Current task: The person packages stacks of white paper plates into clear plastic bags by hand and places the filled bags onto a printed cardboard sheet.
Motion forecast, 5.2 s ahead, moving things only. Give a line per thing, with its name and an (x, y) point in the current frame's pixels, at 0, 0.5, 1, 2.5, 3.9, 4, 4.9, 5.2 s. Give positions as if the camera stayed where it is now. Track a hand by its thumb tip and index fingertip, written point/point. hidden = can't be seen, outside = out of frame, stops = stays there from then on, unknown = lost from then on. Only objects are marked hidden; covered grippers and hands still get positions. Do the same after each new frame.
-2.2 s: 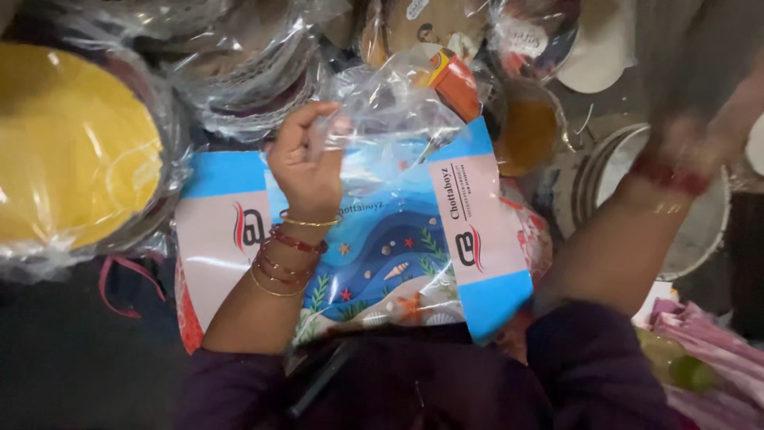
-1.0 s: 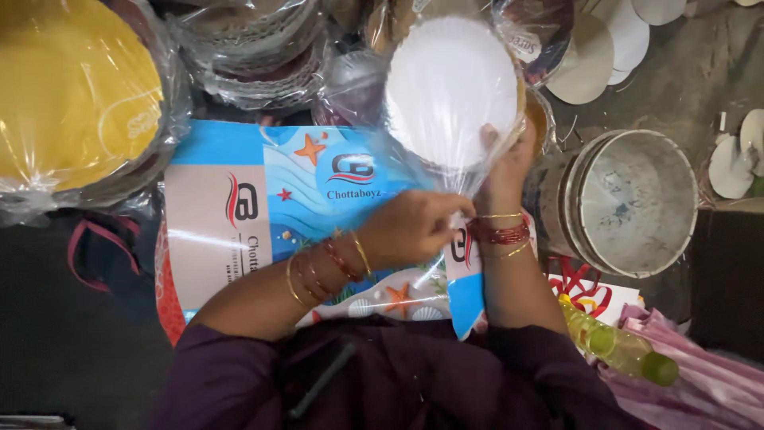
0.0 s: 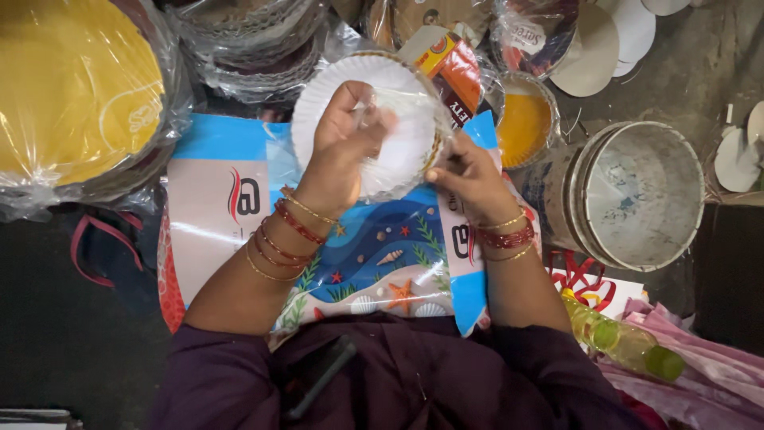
stack of white paper plates: (368, 125) (421, 118) (402, 119) (387, 143) (413, 132) (413, 133) (396, 149) (397, 148)
clear plastic bag: (376, 125) (434, 121) (411, 127) (387, 143) (412, 129) (412, 130) (396, 149) (397, 148)
left hand: (374, 105)/(375, 104) (384, 119)/(348, 131) (392, 102)/(423, 126) (418, 137)/(422, 163) (414, 152)/(420, 121) (416, 148)/(424, 117) (403, 123)/(396, 125) (401, 129)/(389, 136)
right hand: (427, 172)/(432, 151) (552, 133)/(548, 125) (493, 208)/(493, 193) (434, 118)/(431, 119) (445, 121)/(440, 125) (443, 122)/(437, 127) (394, 152)/(404, 140) (421, 142)/(423, 145)

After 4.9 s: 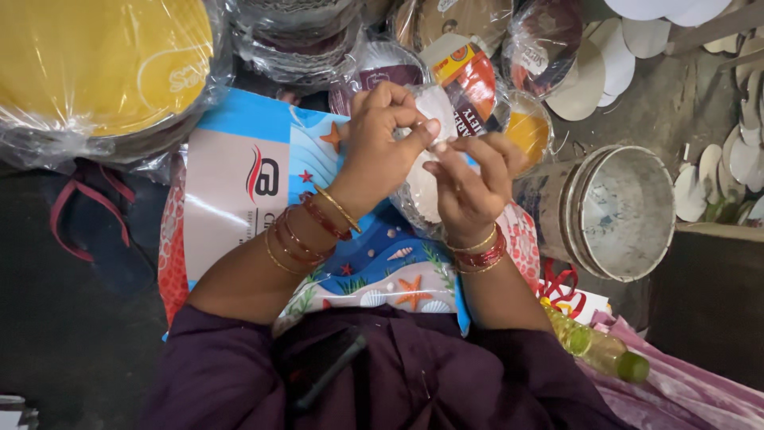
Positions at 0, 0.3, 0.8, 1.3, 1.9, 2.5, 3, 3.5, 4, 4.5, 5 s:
stack of white paper plates: (426, 155) (430, 155) (419, 139) (432, 71) (464, 115) (432, 124) (446, 130) (457, 116) (431, 188) (446, 180) (444, 180)
clear plastic bag: (426, 155) (430, 155) (419, 139) (432, 77) (464, 115) (432, 124) (446, 130) (457, 116) (433, 186) (445, 176) (443, 176)
left hand: (435, 130)/(426, 130) (437, 137)/(423, 141) (417, 100)/(411, 101) (443, 137)/(445, 126) (432, 121)/(439, 115) (408, 130)/(399, 139) (411, 125)/(393, 131) (427, 121)/(423, 125) (431, 151)/(435, 147) (416, 151)/(423, 142) (427, 160)/(435, 146)
right hand: (426, 158)/(440, 148) (455, 152)/(458, 155) (467, 153)/(460, 151) (460, 182)/(455, 177) (441, 181)/(443, 169) (437, 154)/(436, 149) (406, 188)/(402, 184) (442, 166)/(451, 136) (450, 138)/(454, 124) (462, 143)/(463, 131) (450, 143)/(451, 138)

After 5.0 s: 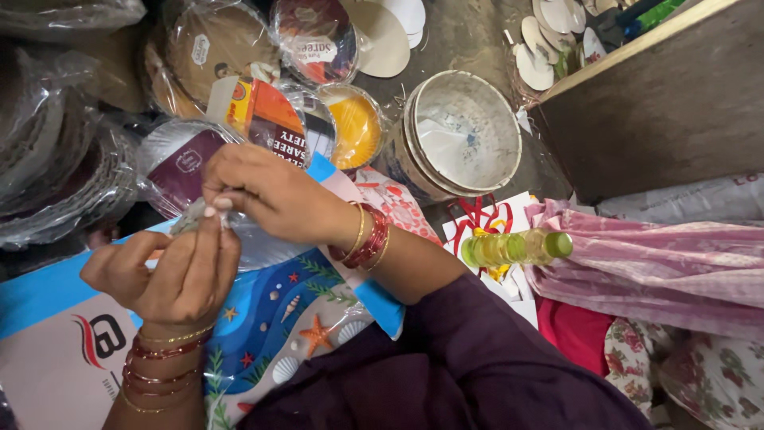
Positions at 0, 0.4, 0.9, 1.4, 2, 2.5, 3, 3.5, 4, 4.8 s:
stack of white paper plates: (245, 233) (244, 230) (221, 228) (218, 221) (222, 214) (224, 215) (229, 216) (235, 216) (237, 216) (200, 226)
clear plastic bag: (241, 231) (242, 228) (221, 225) (218, 218) (222, 211) (224, 213) (229, 214) (235, 216) (237, 216) (200, 226)
left hand: (218, 225)/(212, 211) (214, 219)/(208, 221) (182, 214)/(183, 206) (196, 205)/(190, 210) (194, 209)/(189, 204) (207, 208)/(202, 210) (203, 212)/(198, 208) (210, 213)/(204, 211) (208, 213)/(200, 211) (144, 206)/(149, 205)
right hand: (221, 201)/(217, 197) (223, 195)/(220, 187) (225, 222)/(202, 200) (227, 208)/(218, 194) (229, 203)/(220, 188) (229, 207)/(224, 196) (237, 205)/(231, 189) (240, 200)/(237, 183) (243, 195)/(239, 181) (192, 321)/(162, 267)

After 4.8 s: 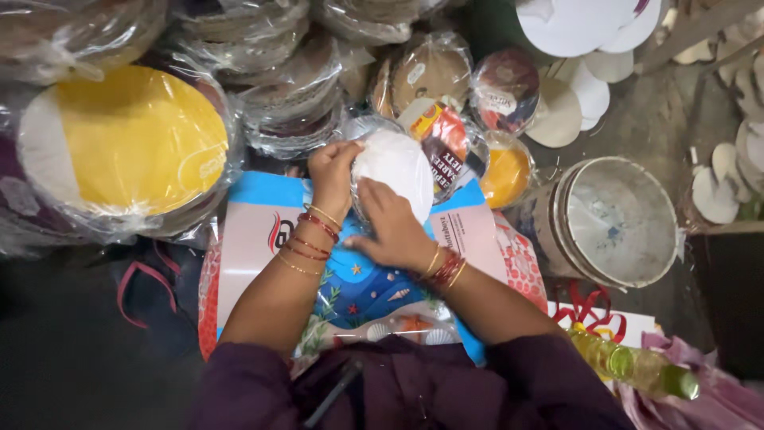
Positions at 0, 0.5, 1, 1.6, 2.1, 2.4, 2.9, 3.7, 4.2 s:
clear plastic bag: hidden hidden hidden hidden hidden hidden (518, 142) (469, 153) (405, 155)
left hand: (361, 148)/(363, 149) (357, 147)/(349, 145) (375, 152)/(355, 142) (384, 165)/(369, 150) (382, 167)/(379, 161) (387, 167)/(386, 164) (397, 178)/(399, 169) (381, 163)/(379, 162) (374, 163)/(395, 149)
right hand: (358, 234)/(365, 186) (446, 178)/(426, 152) outside (660, 200)/(655, 192) (590, 230)/(602, 231) (630, 221)/(638, 218) (592, 138)/(628, 113) (570, 155)/(575, 157) (605, 241)/(600, 235)

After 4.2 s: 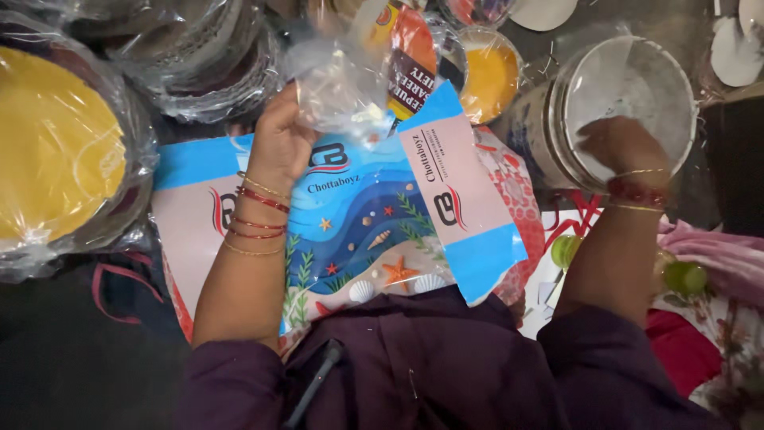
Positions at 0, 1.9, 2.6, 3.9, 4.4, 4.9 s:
clear plastic bag: (340, 86) (429, 96) (341, 90) (385, 72) (373, 67) (349, 79)
right hand: (601, 135)/(594, 128) (528, 60)/(519, 55) (405, 126)/(404, 115) (467, 77)/(459, 65) (428, 101)/(448, 93) (392, 160)/(390, 151)

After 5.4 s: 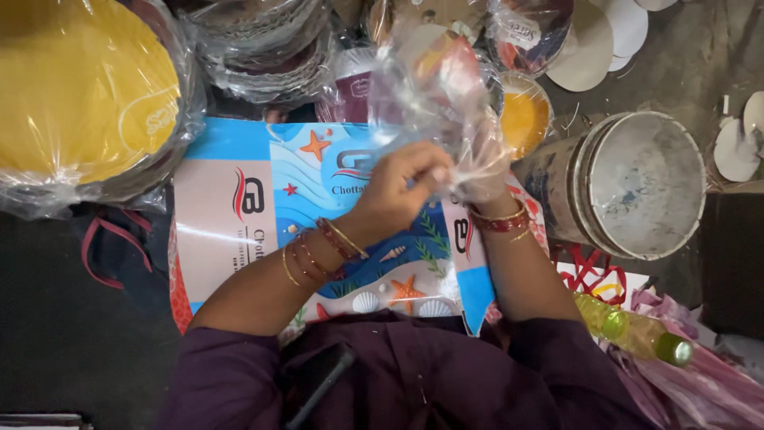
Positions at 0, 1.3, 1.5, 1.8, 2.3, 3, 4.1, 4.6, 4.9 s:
clear plastic bag: (442, 102) (456, 106) (497, 89) (452, 74) (406, 111) (411, 116) (394, 109) (397, 111) (399, 113)
left hand: (442, 177)/(447, 176) (456, 197)/(466, 165) (457, 203)/(468, 174) (413, 159)/(419, 137) (385, 148)/(375, 153) (384, 156)/(373, 158) (345, 111)/(339, 126) (355, 114)/(343, 135) (356, 116)/(348, 131)
right hand: (439, 177)/(453, 117) (451, 135)/(465, 98) (471, 128)/(490, 87) (408, 168)/(407, 128) (393, 185)/(383, 156) (396, 188)/(391, 168) (602, 377)/(521, 361) outside outside

